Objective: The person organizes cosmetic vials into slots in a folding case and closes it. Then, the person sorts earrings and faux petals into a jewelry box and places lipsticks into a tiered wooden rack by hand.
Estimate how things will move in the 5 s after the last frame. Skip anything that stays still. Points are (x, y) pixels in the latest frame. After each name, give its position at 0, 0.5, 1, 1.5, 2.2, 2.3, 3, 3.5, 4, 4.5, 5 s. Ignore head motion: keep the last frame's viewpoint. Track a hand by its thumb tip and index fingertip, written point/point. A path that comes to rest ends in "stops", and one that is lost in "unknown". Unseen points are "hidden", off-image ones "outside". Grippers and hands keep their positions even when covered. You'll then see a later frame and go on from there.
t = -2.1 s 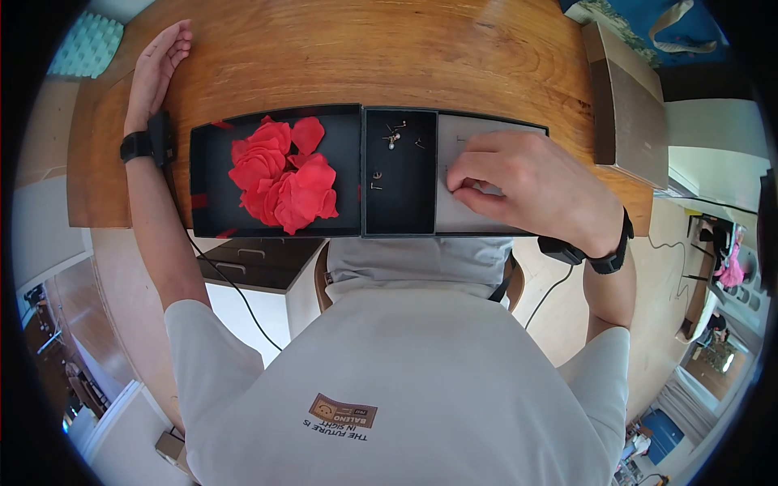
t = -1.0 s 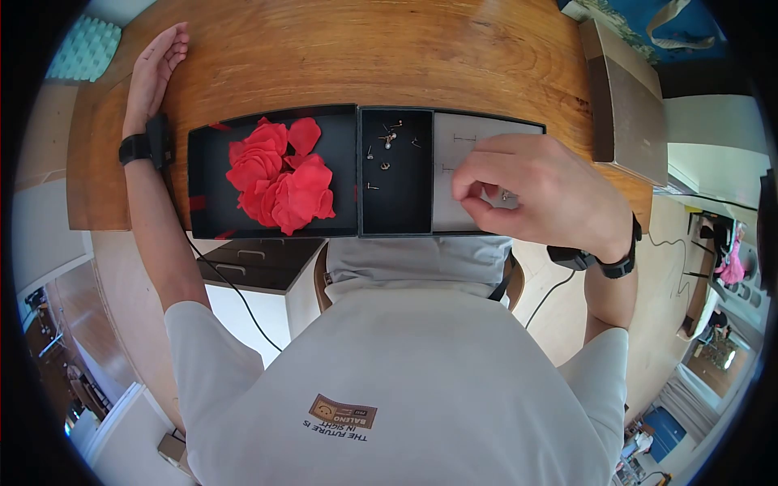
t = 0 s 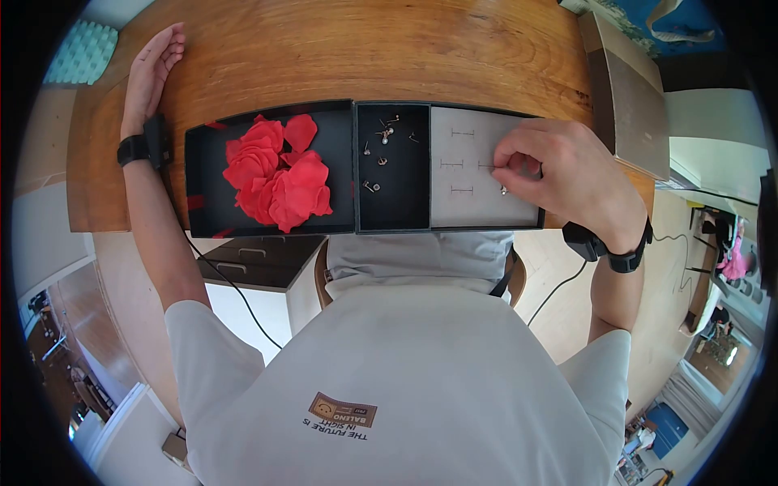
small stud earring: (492, 171) (499, 171) (413, 188) stops
small stud earring: hidden hidden hidden (507, 168) (419, 159) (404, 189) stops
small stud earring: hidden hidden hidden hidden hidden hidden (530, 166) (533, 169) (373, 146) stops
small stud earring: (503, 191) (503, 191) (503, 191) (503, 191) (503, 191) (503, 191) (503, 191) (503, 191) (506, 192) (508, 194) (402, 170)
right hand: (511, 170)/(511, 163) (512, 172)/(511, 166) (498, 149)/(491, 129) (525, 172)/(523, 167) (470, 171)/(457, 161) (486, 162)/(480, 146) (545, 164)/(546, 161) (542, 171)/(545, 166) (513, 188)/(521, 177) (522, 196)/(524, 193) (481, 172)/(480, 164)

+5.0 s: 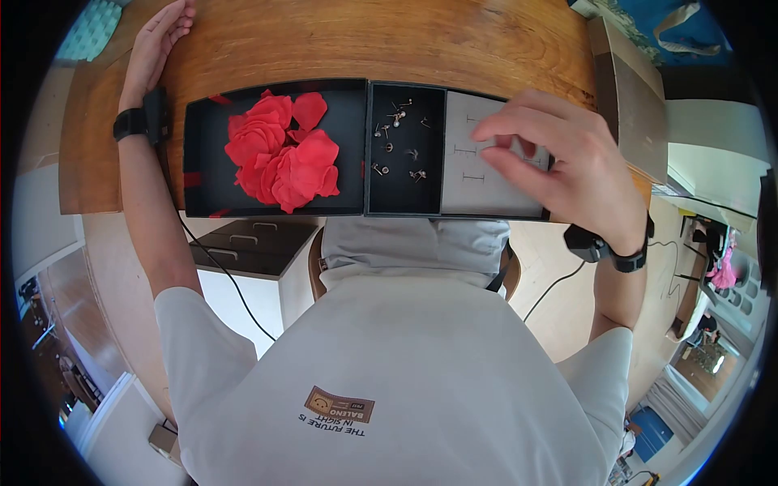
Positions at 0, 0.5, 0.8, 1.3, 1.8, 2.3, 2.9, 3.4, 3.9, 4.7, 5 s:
small stud earring: (412, 153) (391, 101) (391, 101) (391, 101) (391, 101) (391, 101) (391, 101) hidden hidden hidden hidden
small stud earring: (530, 184) (530, 185) (529, 182) (501, 186) (392, 161) (392, 161) (392, 161) (392, 161) hidden hidden hidden
left hand: (170, 12)/(187, 4) (172, 10)/(188, 2) (170, 11)/(187, 3) (171, 11)/(189, 3) (176, 8)/outside (174, 9)/(189, 3) (178, 9)/(192, 4) (178, 3)/outside (179, 1)/(193, 2) outside/(190, 4) outside/(189, 4)
right hand: (496, 158)/(497, 149) (541, 187)/(543, 181) (545, 182)/(546, 177) (513, 188)/(512, 180) (530, 36)/(527, 55) (573, 15)/(583, 48) (556, 14)/(566, 46) stops

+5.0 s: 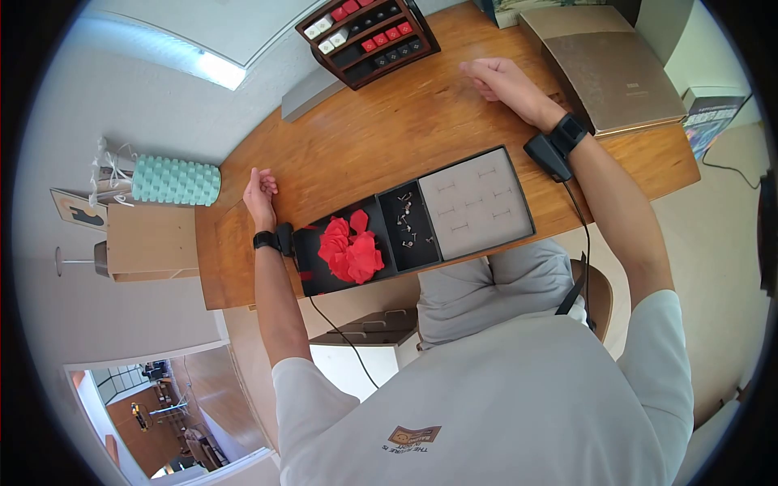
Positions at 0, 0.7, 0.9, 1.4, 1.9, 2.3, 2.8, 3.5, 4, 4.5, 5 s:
black lipstick: (393, 56) (393, 56) (393, 56) (393, 56) (393, 56) (393, 56) (392, 56) (409, 107) (415, 115) stops
black lipstick: (381, 61) (381, 61) (381, 61) (381, 61) (381, 61) (381, 58) (382, 54) (401, 89) (407, 95) (387, 97) (387, 97)
left hand: (252, 169)/(269, 170) (249, 172)/(266, 172) (248, 173)/(265, 172) (260, 168)/(272, 170) (368, 82)/(364, 63) (389, 66)/(383, 53) (391, 67)/(384, 54) (400, 128)/(399, 114) (413, 142)/(399, 118) (383, 137)/(368, 110) (380, 48)/(378, 33)
right hand: (459, 65)/(486, 85) (458, 68)/(483, 87) (459, 68)/(482, 88) (459, 72)/(483, 94) (455, 76)/(479, 99) (450, 80)/(474, 102) (448, 84)/(471, 105) stops

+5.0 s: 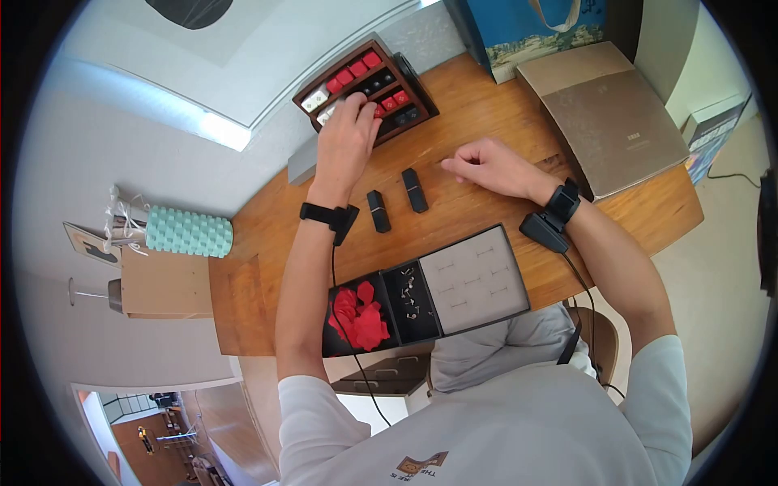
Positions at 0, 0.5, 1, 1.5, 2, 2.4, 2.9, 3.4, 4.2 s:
red lipstick: (370, 114) (362, 134) (358, 201) (357, 224) stops
red lipstick: (378, 111) (370, 130) (374, 198) (390, 203) (410, 212) stops
white lipstick: (325, 117) (325, 117) (325, 117) (325, 117) (328, 117) (334, 115) (425, 169) (432, 191) (428, 186)
white lipstick: (336, 108) (336, 108) (336, 108) (336, 108) (338, 109) (343, 111) (443, 173) (446, 179) (462, 174)
left hand: (377, 121)/(374, 105) (367, 152)/(364, 135) (370, 222)/(368, 205) (402, 235)/(400, 220) (336, 128)/(327, 109) (340, 130)/(336, 112) (440, 199)/(444, 182) (452, 200)/(439, 174) (412, 130)/(412, 113)
right hand: (445, 164)/(467, 181) (447, 164)/(470, 181) (446, 166)/(466, 182) (446, 167)/(467, 182) (446, 166)/(465, 183) (446, 167)/(467, 182) (449, 163)/(463, 171) (453, 159)/(451, 151) (459, 141)/(456, 141)

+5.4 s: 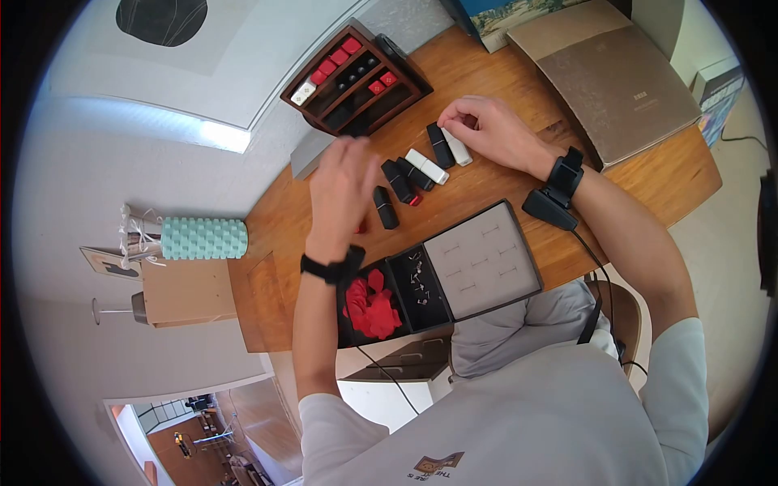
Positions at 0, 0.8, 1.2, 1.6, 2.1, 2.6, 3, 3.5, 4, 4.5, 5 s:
black lipstick: hidden (347, 130) (341, 126) (348, 144) (361, 195) (371, 212) stops
black lipstick: hidden (360, 128) (354, 125) (357, 142) (370, 194) (369, 186) (431, 147) stops
red lipstick: (376, 87) (376, 87) (376, 87) (376, 87) (376, 87) (376, 87) (376, 87) (383, 84) (379, 118) (370, 163) (365, 181)
red lipstick: (388, 79) (388, 79) (388, 79) (388, 79) (388, 79) (388, 79) (388, 79) (392, 78) (386, 113) (378, 158) (371, 159)
left hand: (378, 164)/(370, 147) (355, 144)/(349, 130) (358, 139)/(351, 126) (351, 161)/(344, 148) (367, 222)/(360, 208) (375, 206)/(358, 192) (438, 171)/(417, 147) (391, 96)/(382, 76) (375, 129)/(370, 113) (374, 167)/(370, 157) (355, 139)/(346, 122)

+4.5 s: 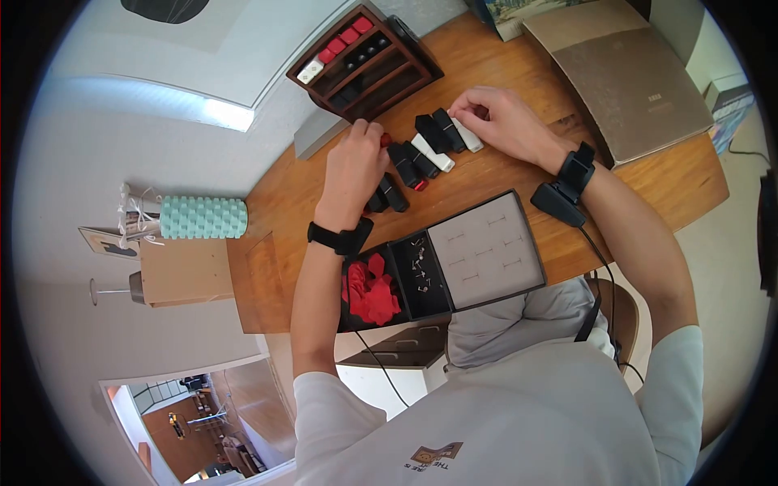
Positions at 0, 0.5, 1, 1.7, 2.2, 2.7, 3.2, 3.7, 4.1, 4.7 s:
red lipstick: (377, 145) (372, 162) stops
black lipstick: (350, 92) (350, 92) (353, 91) (401, 116) (407, 114) (425, 116) stops
black lipstick: (339, 100) (342, 100) (344, 100) (389, 125) (394, 116) (397, 124) (397, 124) (397, 124) (397, 124) hidden
white lipstick: (305, 75) (305, 75) (305, 75) (305, 75) (305, 75) (305, 75) (307, 76) (354, 125) (378, 121) (381, 126)
white lipstick: (315, 67) (315, 67) (315, 67) (315, 67) (315, 67) (315, 67) (316, 67) (365, 117) (386, 130) (400, 126)
left hand: (380, 149)/(377, 139) (363, 120)/(354, 103) (350, 107)/(342, 93) (388, 142)/(385, 127) (392, 146)/(396, 130) (381, 125)/(389, 104) (316, 78)/(306, 65) (346, 141)/(338, 124) (371, 137)/(364, 121) (372, 148)/(365, 132)

